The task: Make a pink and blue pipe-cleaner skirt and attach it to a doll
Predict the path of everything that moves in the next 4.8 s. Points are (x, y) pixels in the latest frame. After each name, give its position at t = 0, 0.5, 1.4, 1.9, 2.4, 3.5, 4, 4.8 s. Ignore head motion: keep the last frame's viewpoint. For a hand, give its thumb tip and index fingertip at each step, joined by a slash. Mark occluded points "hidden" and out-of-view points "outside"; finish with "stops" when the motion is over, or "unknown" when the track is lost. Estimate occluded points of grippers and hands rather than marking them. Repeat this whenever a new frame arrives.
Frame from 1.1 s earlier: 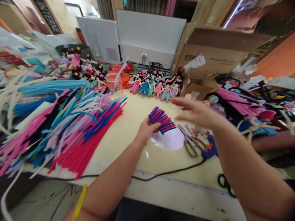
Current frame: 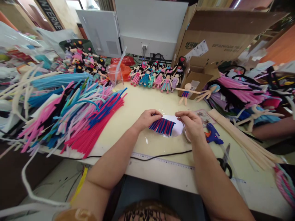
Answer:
pink and blue pipe-cleaner skirt: (163, 126) (157, 130) (164, 132) (163, 133) (161, 137) (168, 131) (168, 130) (167, 125)
blue hot glue gun: (213, 134) (213, 134) (213, 134) (212, 132) (221, 131) (230, 129) (194, 122) (188, 129)
left hand: (162, 117)/(162, 117) (159, 115)/(160, 112) (168, 139)/(170, 125) (170, 138)/(173, 124) (171, 134)/(173, 124) (189, 144)/(188, 143) (163, 141)/(166, 121) (162, 136)/(165, 132)
right hand: (180, 116)/(178, 114) (163, 125)/(168, 124) (206, 135)/(207, 140) (204, 132)/(208, 144) (214, 134)/(215, 137) (218, 133)/(210, 130) (189, 121)/(187, 128) (185, 131)/(186, 138)

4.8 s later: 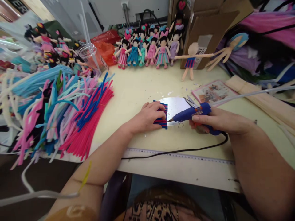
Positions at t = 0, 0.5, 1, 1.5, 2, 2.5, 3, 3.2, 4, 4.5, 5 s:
left hand: (162, 126)/(165, 121) (164, 126)/(164, 124) (164, 126)/(163, 124) (164, 126)/(163, 124) (163, 126)/(162, 126) stops
right hand: (189, 118)/(193, 125) (186, 119)/(190, 127) (184, 123)/(193, 129) (184, 124)/(194, 130) (183, 125)/(192, 130) (183, 125)/(193, 130) (182, 126)/(195, 130) (182, 126)/(196, 130) (183, 127)/(190, 128) (183, 126)/(193, 127) (182, 123)/(193, 125)

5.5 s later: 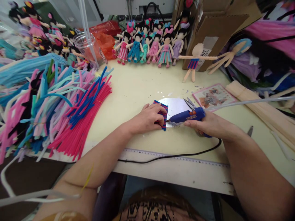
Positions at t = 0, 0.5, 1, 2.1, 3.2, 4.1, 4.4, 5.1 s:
blue hot glue gun: (191, 115) (191, 113) (191, 112) (190, 111) (192, 108) (192, 106) stops
right hand: (182, 123)/(191, 126) (182, 120)/(190, 124) (182, 117)/(186, 121) (182, 117)/(190, 121) (184, 114)/(188, 117) (183, 111)/(184, 112) (183, 110)/(186, 115) (183, 109)/(185, 116)

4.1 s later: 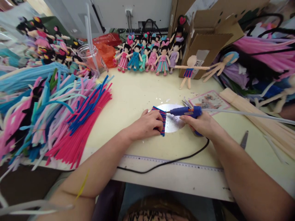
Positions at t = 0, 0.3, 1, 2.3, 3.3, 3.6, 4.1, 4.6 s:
right hand: (180, 116)/(182, 118) (181, 116)/(183, 121) (180, 115)/(183, 122) (181, 119)/(188, 125) (181, 121)/(189, 127) (180, 123)/(190, 128) (181, 122)/(187, 127) (180, 121)/(185, 127)

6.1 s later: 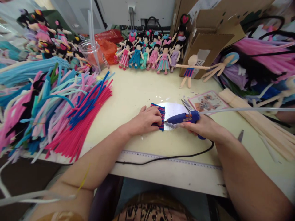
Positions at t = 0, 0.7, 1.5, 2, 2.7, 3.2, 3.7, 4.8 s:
right hand: (179, 124)/(189, 129) (178, 126)/(187, 129) (179, 128)/(186, 129) (179, 129)/(188, 131) (179, 130)/(189, 132) (181, 129)/(186, 131) (180, 126)/(185, 130) (181, 118)/(185, 123)

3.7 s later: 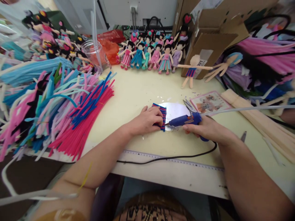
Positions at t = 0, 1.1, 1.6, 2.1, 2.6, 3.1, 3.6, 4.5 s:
pink and blue pipe-cleaner skirt: (161, 116) (160, 117) (159, 118) (162, 130) stops
blue hot glue gun: (189, 120) (189, 115) (230, 114) (220, 113) (218, 115) (221, 116) (220, 119) (220, 119)
bald pipe-cleaner doll with striped top: (191, 72) (191, 72) (191, 72) (191, 72) (191, 72) (191, 72) (178, 92) (150, 132)
left hand: (161, 128)/(160, 128) (160, 128)/(159, 127) (162, 128)/(162, 127) (169, 124)/(169, 125) (195, 134)/(194, 132) (188, 98)/(188, 95) unknown
right hand: (181, 126)/(186, 130) (182, 118)/(187, 124) (220, 113)/(216, 120) (212, 113)/(215, 114) (211, 117)/(215, 114) (215, 124)/(221, 120) (227, 142)/(226, 135) (200, 157)/(194, 158)

